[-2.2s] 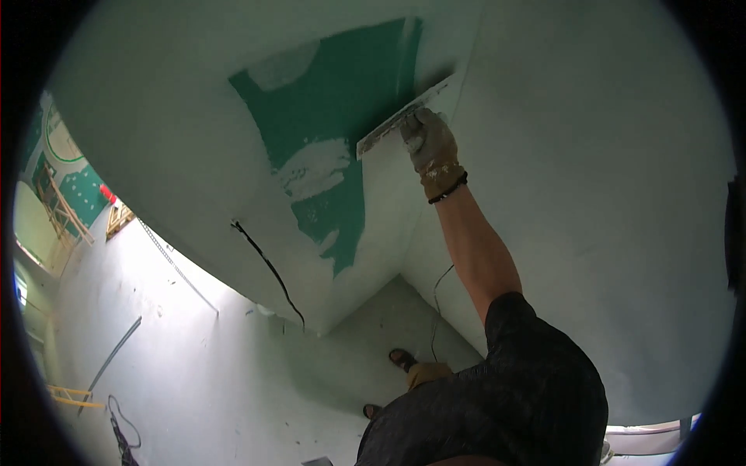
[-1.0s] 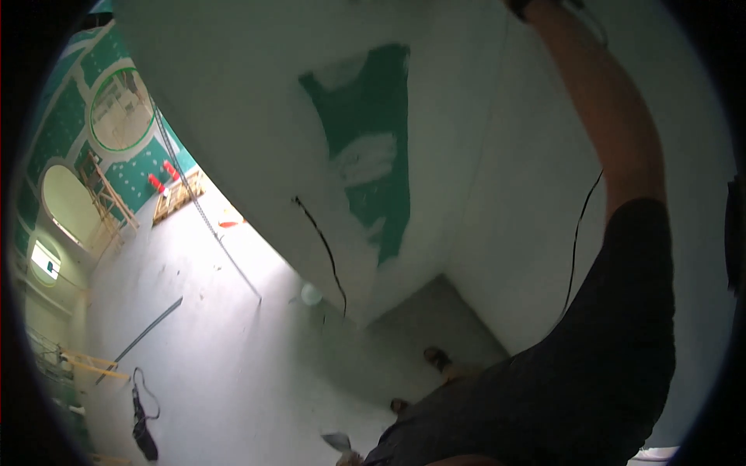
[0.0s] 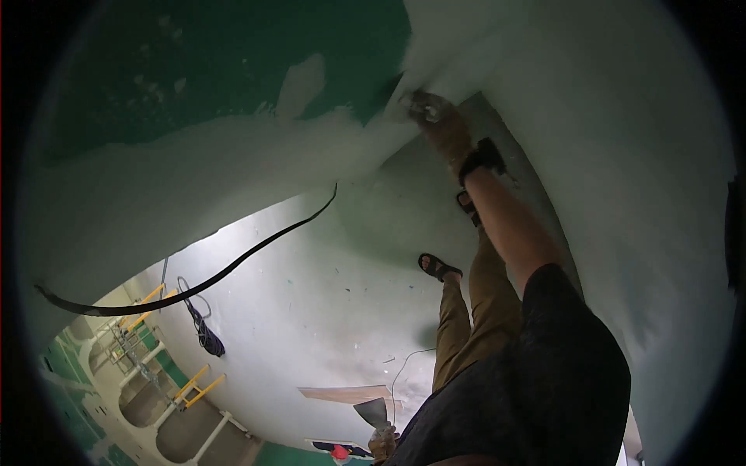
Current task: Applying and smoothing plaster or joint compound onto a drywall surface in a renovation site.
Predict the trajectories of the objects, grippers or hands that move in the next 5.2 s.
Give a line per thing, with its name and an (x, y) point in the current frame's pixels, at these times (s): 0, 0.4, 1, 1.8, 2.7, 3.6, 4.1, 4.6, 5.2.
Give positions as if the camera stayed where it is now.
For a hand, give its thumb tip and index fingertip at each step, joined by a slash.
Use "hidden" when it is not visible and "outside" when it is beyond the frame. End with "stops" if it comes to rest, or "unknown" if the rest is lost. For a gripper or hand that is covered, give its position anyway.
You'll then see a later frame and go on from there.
rectangular plastering trowel: (399, 98) (334, 179) (390, 142) outside hidden hidden (362, 121) (351, 104) (371, 135)
putty knife: (373, 414) (370, 407) (358, 406) (383, 373) (387, 332) (375, 360) (383, 402) (384, 395) (372, 395)
left hand: (385, 429)/(387, 422) (382, 422)/(384, 418) (375, 422)/(375, 416) (400, 386)/(397, 383) (413, 345)/(410, 341) (391, 372)/(390, 368) (395, 415)/(400, 412) (398, 407)/(398, 401) (387, 408)/(388, 402)
right hand: (419, 111)/(416, 95) (342, 178)/(341, 165) (405, 138)/(402, 136) outside unknown

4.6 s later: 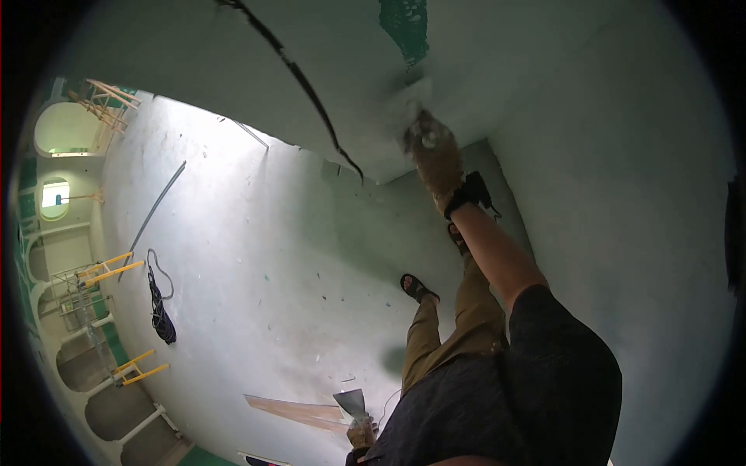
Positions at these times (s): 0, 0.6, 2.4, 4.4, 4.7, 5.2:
rectangular plastering trowel: (410, 107) (405, 142) hidden (606, 85) hidden hidden
putty knife: (352, 404) (340, 403) (346, 335) (324, 332) (324, 329) (324, 324)
left hand: (367, 418)/(366, 413) (355, 418)/(356, 413) (358, 355)/(360, 347) (360, 353)/(356, 345) (347, 338)/(344, 329) (374, 330)/(370, 324)
right hand: (411, 135)/(419, 122) (422, 140)/(418, 141) unknown

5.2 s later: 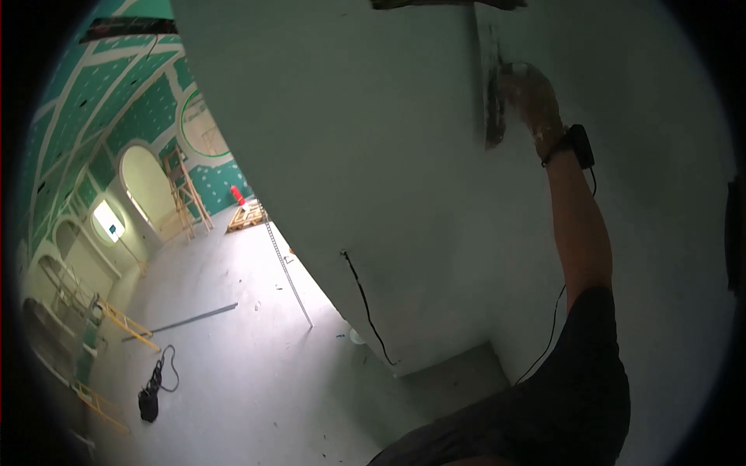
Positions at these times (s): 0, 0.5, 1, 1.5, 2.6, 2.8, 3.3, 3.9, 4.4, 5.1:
rectangular plastering trowel: (492, 82) (268, 163) (234, 319) outside outside outside outside outside outside outside
putty knife: (322, 457) (323, 453) (272, 431) (269, 422) outside outside outside outside outside outside
left hand: outside/(363, 465) (333, 452)/(331, 451) (280, 449)/(278, 450) (259, 433)/(268, 442) (227, 450)/(231, 456) (243, 445)/(242, 454) outside outside outside outside
right hand: (501, 84)/(495, 78) (255, 144)/(264, 136) (243, 335)/(251, 317) (383, 465)/(379, 447) outside outside outside unknown

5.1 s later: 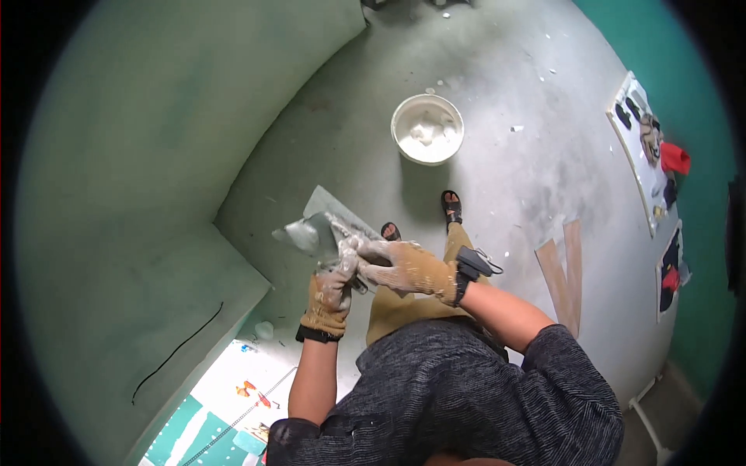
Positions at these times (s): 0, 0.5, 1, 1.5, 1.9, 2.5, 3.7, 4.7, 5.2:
rectangular plastering trowel: (344, 227) (341, 243) (353, 252) (383, 321) (410, 341) (423, 352) (385, 351) (415, 430) (387, 450)
putty knife: (312, 236) (296, 262) (318, 271) (368, 363) (411, 374) (442, 378) (408, 365) (432, 446) outside
plaster bucket: (427, 129) (427, 129) (424, 149) (417, 146) (411, 148) (354, 284) (336, 345) stops
left hand: (352, 257)/(357, 247) (323, 259)/(328, 257) (350, 258)/(354, 268) (386, 340)/(385, 335) (412, 355)/(422, 345) (432, 355)/(436, 346) (389, 356)/(390, 341) (427, 431)/(427, 433) (378, 453)/(377, 447)
right hand: (372, 265)/(364, 242) (483, 164)/(478, 171) (462, 161)/(454, 164) (431, 118)/(428, 123) (405, 134)/(410, 142) (354, 263)/(359, 263) (292, 272)/(296, 267) (309, 305)/(313, 305) (292, 339)/(295, 340)

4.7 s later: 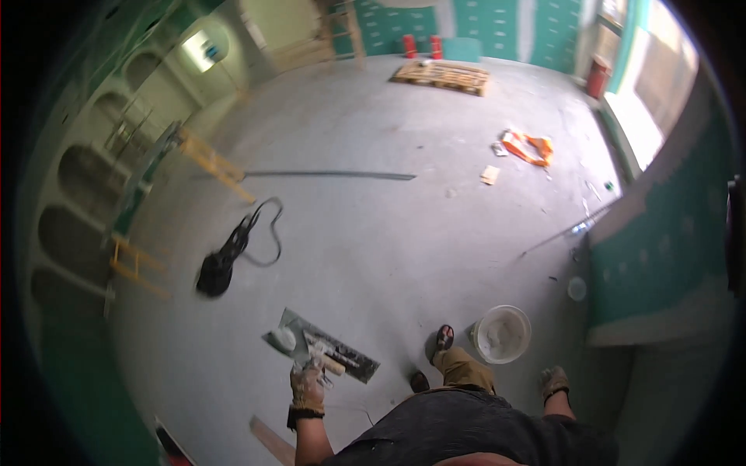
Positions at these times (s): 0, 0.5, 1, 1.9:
rectangular plastering trowel: (330, 347) (345, 353) (427, 174) hidden
putty knife: (287, 343) (295, 335) (403, 144) hidden
long perforated corner bead strip: (577, 225) (577, 225) (577, 225) (711, 234)
left hand: (314, 365)/(311, 356) (353, 331)/(363, 333) (413, 165)/(417, 180) (508, 96)/(510, 96)
right hand: (556, 367)/(551, 369) (568, 335)/(562, 334) (634, 269)/(630, 269) (712, 211)/(714, 214)

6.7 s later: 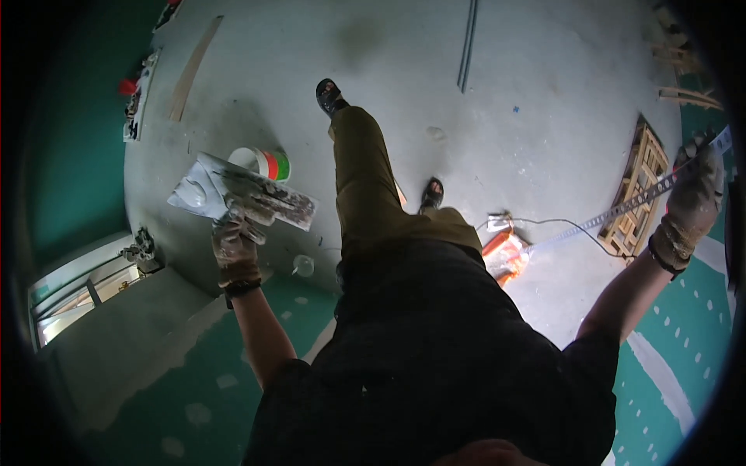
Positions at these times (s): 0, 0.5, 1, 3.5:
rectangular plastering trowel: (261, 192) (259, 200) (257, 208) (202, 132)
putty knife: (200, 195) (201, 193) (207, 206) (173, 160)
long perforated corner bead strip: (647, 196) (611, 207) (618, 167) outside
left hand: (249, 220)/(243, 209) (237, 217)/(242, 211) (232, 229)/(235, 222) (190, 139)/(203, 143)
right hand: (701, 159)/(701, 141) (679, 146)/(670, 129) (655, 83)/(648, 75) (215, 100)/(219, 108)

